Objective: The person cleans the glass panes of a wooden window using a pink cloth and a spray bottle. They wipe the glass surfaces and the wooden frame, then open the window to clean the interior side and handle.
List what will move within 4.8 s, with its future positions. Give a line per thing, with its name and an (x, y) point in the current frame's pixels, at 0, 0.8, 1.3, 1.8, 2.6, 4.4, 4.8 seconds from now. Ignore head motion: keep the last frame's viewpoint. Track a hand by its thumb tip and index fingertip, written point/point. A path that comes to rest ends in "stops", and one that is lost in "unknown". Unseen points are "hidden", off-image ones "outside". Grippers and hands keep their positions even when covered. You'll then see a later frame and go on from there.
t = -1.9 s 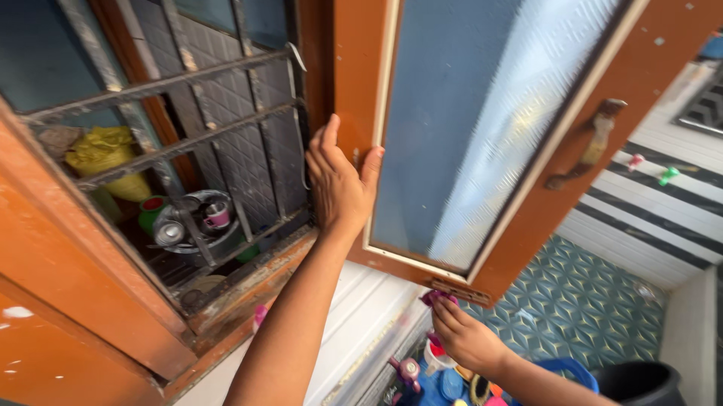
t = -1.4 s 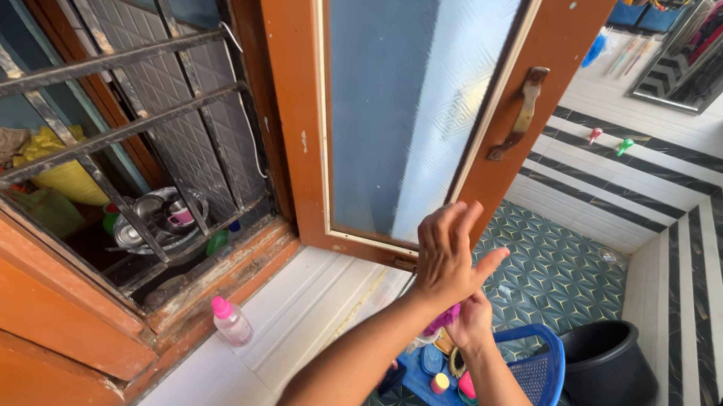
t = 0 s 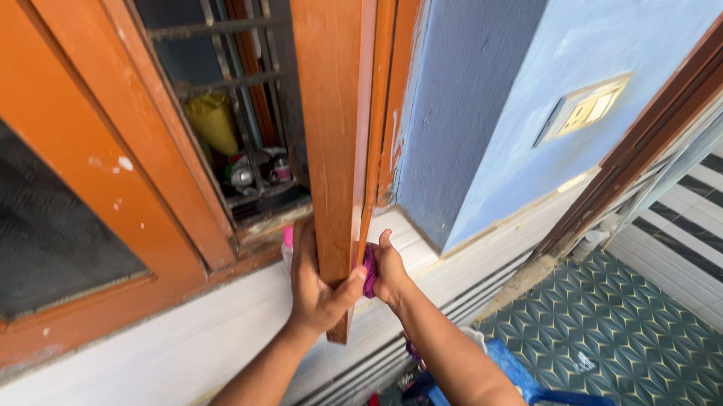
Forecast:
pink cloth: (369, 273) (435, 380) (710, 13) outside (486, 239) hidden (594, 205)
wooden window shutter with frosted glass: (337, 124) (491, 144) (521, 91) (516, 36) (518, 90) (508, 82) (527, 63)
left hand: (362, 270)/(339, 216) (495, 277)/(440, 220) (525, 254)/(483, 204) (485, 258)/(461, 212) (440, 274)/(448, 210) (539, 255)/(525, 192) (538, 199)/(534, 161)
right hand: (388, 229)/(346, 242) (452, 328)/(429, 340) (721, 13)/outside outside (453, 265)/(499, 233) unknown

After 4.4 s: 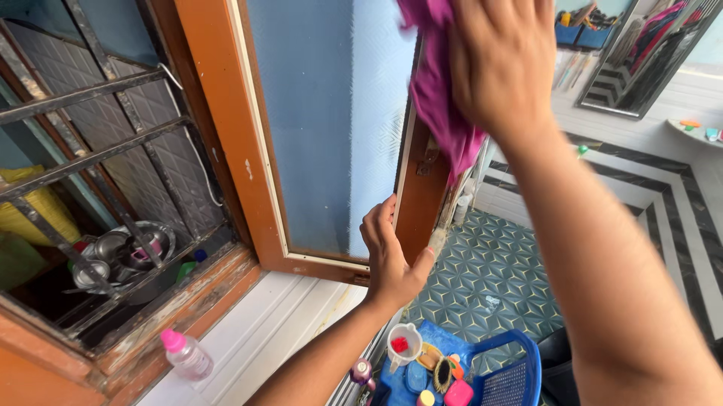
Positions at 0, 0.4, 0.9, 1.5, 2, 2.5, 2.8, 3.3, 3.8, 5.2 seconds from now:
pink cloth: hidden (446, 193) (454, 197) (454, 185) (473, 214) (463, 210) (486, 156) (506, 191) (439, 119) (385, 279)
left hand: (424, 247)/(392, 199) (404, 204)/(386, 173) (435, 147)/(433, 119) (417, 117)/(411, 117) (387, 155)/(389, 150) (386, 152)/(385, 152) (405, 107)/(396, 114) (396, 156)/(388, 147) (385, 103)/(387, 75) (402, 236)/(401, 229)

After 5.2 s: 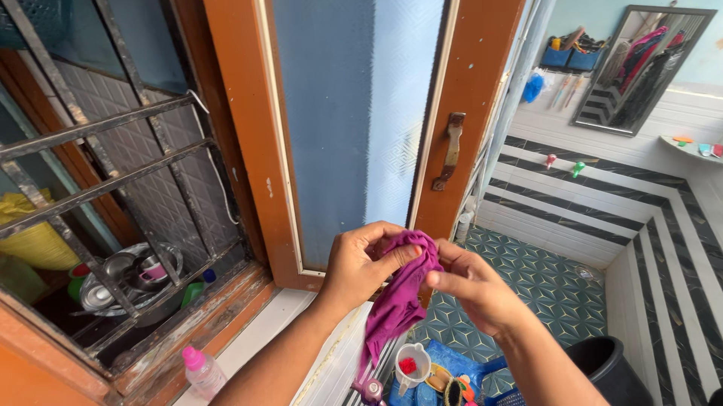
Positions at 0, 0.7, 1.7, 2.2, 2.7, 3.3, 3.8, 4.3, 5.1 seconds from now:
pink cloth: (398, 291) (326, 257) outside outside outside (480, 36) (439, 100) (480, 204) (443, 246)
wooden window shutter with frosted glass: (356, 126) (356, 126) (360, 100) (363, 109) (350, 115) stops
left hand: (414, 248)/(412, 242) (372, 243)/(357, 223) outside outside unknown
right hand: (431, 275)/(419, 257) (392, 273)/(383, 258) (472, 59)/(494, 37) (475, 62)/(497, 37) outside outside (445, 214)/(528, 158) (593, 135)/(562, 125) (542, 216)/(535, 177)

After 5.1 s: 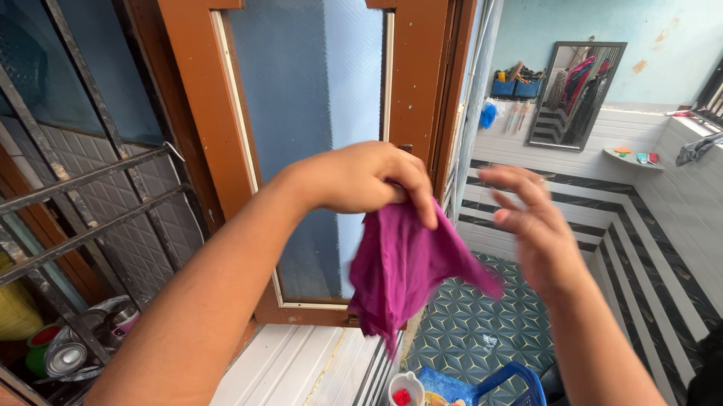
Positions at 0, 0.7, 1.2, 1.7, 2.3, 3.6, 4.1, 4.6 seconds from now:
pink cloth: (404, 262) (449, 61) (327, 44) (306, 23) (291, 57) (359, 73) (334, 179) (217, 74)
left hand: (393, 205)/(432, 224) (323, 62)/(333, 58) (213, 48)/outside (202, 59)/(179, 6) (199, 63)/(187, 15) (225, 76)/(202, 41) (135, 81)/(134, 59) (118, 121)/(143, 102)
right hand: (491, 226)/(480, 192) (443, 29)/outside outside (242, 24)/outside (274, 100)/(281, 51) (313, 109)/(348, 56) (314, 206)/(312, 166) (160, 3)/(185, 5)

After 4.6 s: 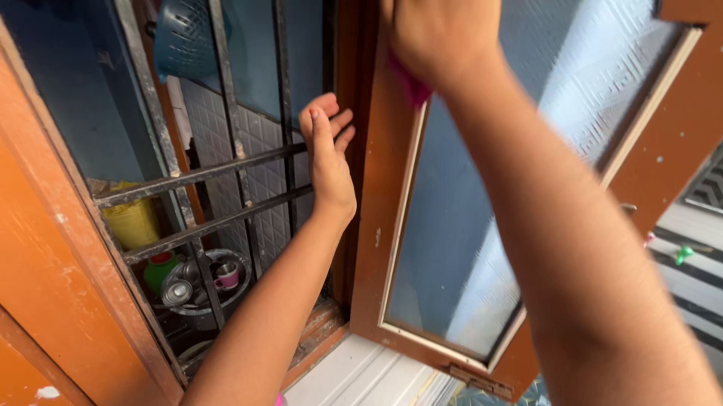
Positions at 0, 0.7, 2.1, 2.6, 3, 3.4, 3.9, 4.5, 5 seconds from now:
pink cloth: (411, 81) (369, 248) (410, 304) (539, 168) (480, 330) (470, 344) (467, 347) (468, 348) (493, 317)
left hand: (313, 114)/(331, 97) (313, 142)/(329, 126) (443, 195)/(423, 154) (427, 197)/(416, 167) (434, 199)/(424, 177) (442, 278)/(438, 267) (441, 277)/(433, 267) (441, 279)/(433, 268) (433, 278)/(430, 258)
right hand: (386, 4)/(404, 7) (348, 284)/(351, 251) (400, 339)/(402, 306) (479, 192)/(531, 152) (458, 359)/(463, 327) (456, 378)/(455, 346) (454, 378)/(453, 349) (454, 377)/(451, 348) (450, 321)/(471, 295)

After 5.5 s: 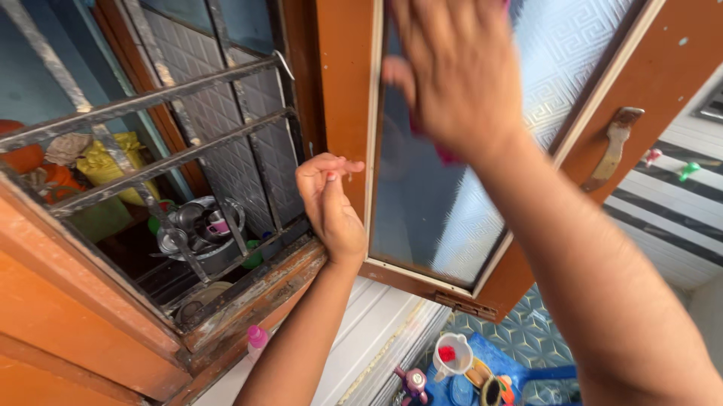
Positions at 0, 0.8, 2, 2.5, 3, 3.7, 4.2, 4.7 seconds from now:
pink cloth: (443, 255) (392, 264) (446, 296) (533, 215) (529, 323) (465, 313) (587, 289) (553, 277)
wooden window shutter with frosted glass: (480, 107) (480, 107) (480, 107) (480, 107) (480, 107) (480, 107) (480, 107) (468, 126)
left hand: (334, 175)/(335, 163) (394, 165)/(384, 148) (386, 165)/(389, 156) (500, 212)/(485, 189) (456, 239)/(448, 222) (439, 240)/(441, 228) (427, 248)/(434, 241) (312, 334)/(259, 320)

